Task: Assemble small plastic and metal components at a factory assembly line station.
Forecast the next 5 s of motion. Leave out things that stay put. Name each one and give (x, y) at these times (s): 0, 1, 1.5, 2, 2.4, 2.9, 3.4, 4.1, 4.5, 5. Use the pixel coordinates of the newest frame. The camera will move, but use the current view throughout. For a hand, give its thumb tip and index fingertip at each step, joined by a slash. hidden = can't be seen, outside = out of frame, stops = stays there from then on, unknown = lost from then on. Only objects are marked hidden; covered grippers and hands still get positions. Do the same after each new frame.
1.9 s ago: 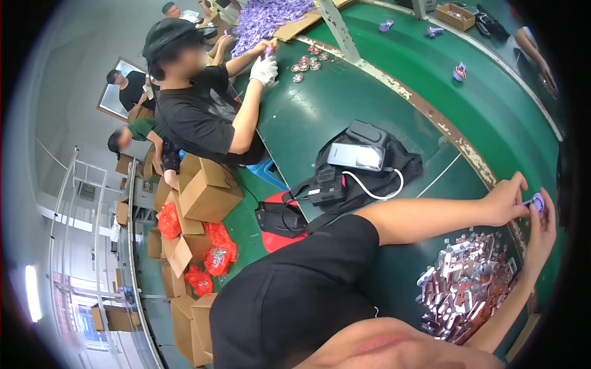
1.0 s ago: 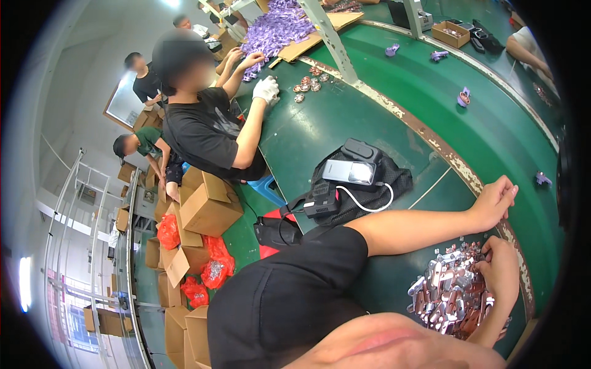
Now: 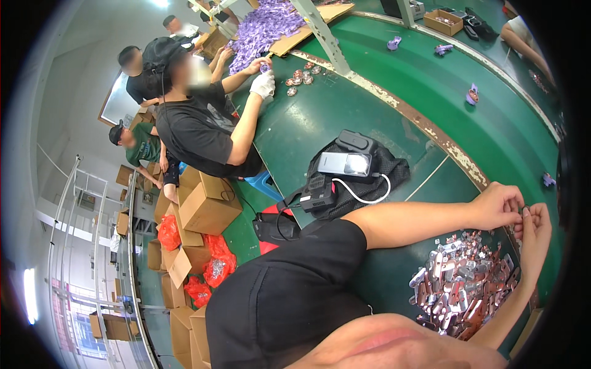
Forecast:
oblong metallic cover plate: (523, 211) (519, 193) (513, 191) (510, 190) (511, 197) (510, 196) (508, 199) (520, 204) (518, 199) (506, 174)
left hand: (517, 218)/(516, 207) (514, 204)/(523, 187) (515, 198)/(515, 183) (507, 187)/(511, 182) (509, 191)/(512, 190) (508, 196)/(513, 194) (506, 203)/(513, 198) (517, 205)/(519, 202) (516, 200)/(520, 197) (513, 177)/(511, 176)
right hand: (527, 210)/(526, 216) (508, 243)/(508, 239) (495, 231)/(498, 228) (489, 223)/(491, 222) (519, 208)/(520, 203) (515, 205)/(517, 201) (513, 206)/(516, 202) (524, 204)/(523, 205) (531, 202)/(526, 202) (519, 203)/(518, 203)

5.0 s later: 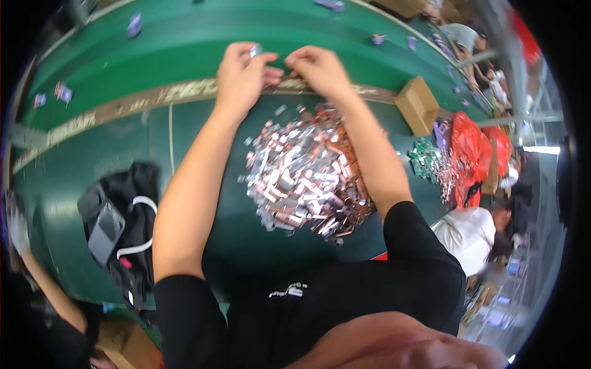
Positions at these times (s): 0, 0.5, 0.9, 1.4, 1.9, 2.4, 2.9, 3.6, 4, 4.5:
oblong metallic cover plate: (255, 52) (264, 57) (275, 58) (275, 59) (278, 58) (281, 57) (284, 55) (245, 35) (242, 36) (240, 37)
pile of metallic cover plates: (309, 173) (309, 173) (309, 173) (309, 173) (316, 178) (312, 176) (322, 167) (334, 174) (336, 164) (335, 173)
left hand: (264, 48)/(262, 48) (267, 58)/(270, 51) (275, 62)/(280, 53) (277, 63)/(282, 56) (282, 60)/(286, 55) (275, 57)/(280, 52) (285, 59)/(290, 54) (252, 34)/(253, 29) (248, 37)/(247, 32) (245, 36)/(244, 27)
right hand: (291, 60)/(290, 60) (292, 52)/(294, 58) (299, 51)/(301, 56) (388, 113)/(389, 101) (394, 156)/(397, 132) (345, 228)/(388, 192) (339, 225)/(383, 198) (244, 219)/(250, 165) (252, 212)/(260, 161) (251, 159)/(273, 101)

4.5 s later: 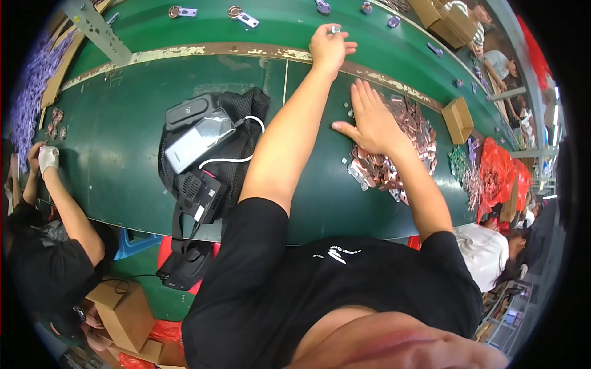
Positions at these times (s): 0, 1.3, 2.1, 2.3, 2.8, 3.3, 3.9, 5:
purple plastic fan housing: (244, 17) (244, 17) (244, 17) (244, 17) (339, 15) (461, 71) (407, 73) (405, 69)
oblong metallic cover plate: (334, 31) (345, 38) hidden hidden hidden (362, 60) (372, 74) hidden
left hand: (339, 31)/(338, 25) (350, 39)/(353, 36) (357, 54)/(354, 46) (364, 58)/(357, 50) (359, 52)/(359, 50) (368, 57)/(369, 55) (373, 69)/(376, 72) (382, 80)/(378, 75)
right hand: (336, 122)/(357, 84) (347, 198)/(338, 148) (341, 54)/(337, 26) (283, 17)/outside (328, 15)/(326, 4) (452, 68)/(449, 54) (393, 70)/(389, 57) (389, 71)/(388, 56)

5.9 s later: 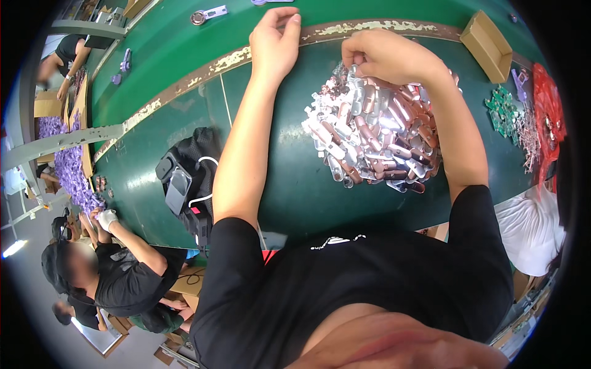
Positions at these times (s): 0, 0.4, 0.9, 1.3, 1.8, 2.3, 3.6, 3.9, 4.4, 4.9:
purple plastic fan housing: (209, 15) (209, 15) (209, 15) (209, 15) (209, 15) (209, 15) (367, 13) outside (300, 16) (317, 24)
oblong metallic cover plate: (352, 71) (354, 43) (299, 23) (322, 27) (333, 23) (319, 20) hidden hidden hidden hidden
left hand: (296, 18)/(287, 12) (356, 55)/(354, 44) (298, 20)/(296, 18) (320, 29)/(321, 22) (333, 29)/(334, 20) (322, 20)/(325, 17) (336, 21)/(340, 23) (337, 25)/(345, 30) (302, 9)/(335, 19) (309, 9)/(341, 22)
right hand: (361, 67)/(356, 59) (372, 58)/(372, 50) (347, 55)/(347, 52) (340, 39)/(345, 38) (340, 23)/(343, 23) (351, 11)/(350, 14) outside outside outside (332, 9)/outside

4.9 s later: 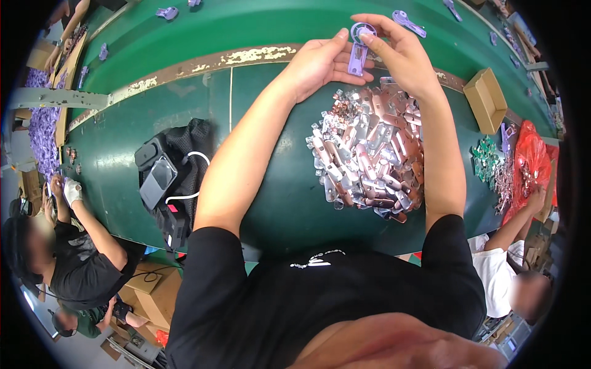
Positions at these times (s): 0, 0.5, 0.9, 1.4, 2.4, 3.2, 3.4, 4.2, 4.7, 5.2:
purple plastic fan housing: (359, 48) (360, 47) (361, 48) (362, 50) (359, 47) (348, 21) outside stops
left hand: (344, 29)/(365, 49) (367, 63)/(367, 62) (366, 62)/(367, 61) (367, 63)/(367, 62) (367, 60)/(366, 61) (348, 36)/(333, 38) (324, 21)/(296, 8) (323, 20)/(322, 21) (328, 22)/(327, 21) (320, 85)/(311, 78)
right hand: (366, 36)/(355, 19) (361, 39)/(353, 25) (363, 42)/(354, 27) (367, 45)/(356, 28) (364, 40)/(355, 25) (371, 40)/(376, 14) (367, 41)/(369, 19) (360, 80)/(357, 75) (349, 83)/(349, 81) (393, 42)/(391, 42)

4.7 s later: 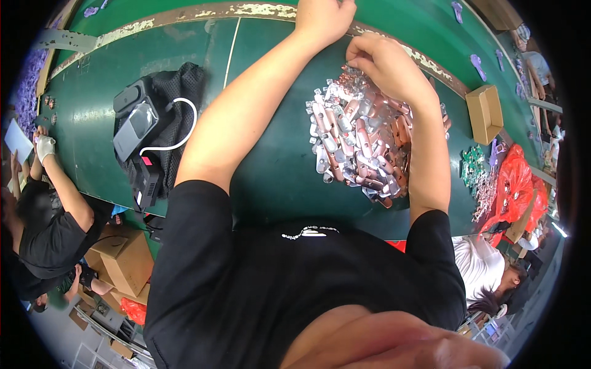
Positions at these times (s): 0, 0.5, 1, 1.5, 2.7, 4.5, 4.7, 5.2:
purple plastic fan housing: outside outside outside outside outside (396, 42) (393, 43) (404, 42)
oblong metallic cover plate: hidden hidden (332, 120) (372, 13) (382, 6) (380, 48) hidden hidden
left hand: outside (330, 54)/(321, 45) (314, 116)/(322, 109) (360, 13)/(364, 6) (376, 5)/(375, 3) (378, 37)/(385, 46) (380, 38)/(389, 50) (403, 63)/(392, 58)
right hand: (359, 59)/(358, 57) (418, 31)/(416, 31) (405, 11)/(405, 13) (393, 14)/(384, 18) (385, 8)/(383, 4) (403, 26)/(398, 18) (396, 27)/(391, 19) (406, 34)/(399, 22)

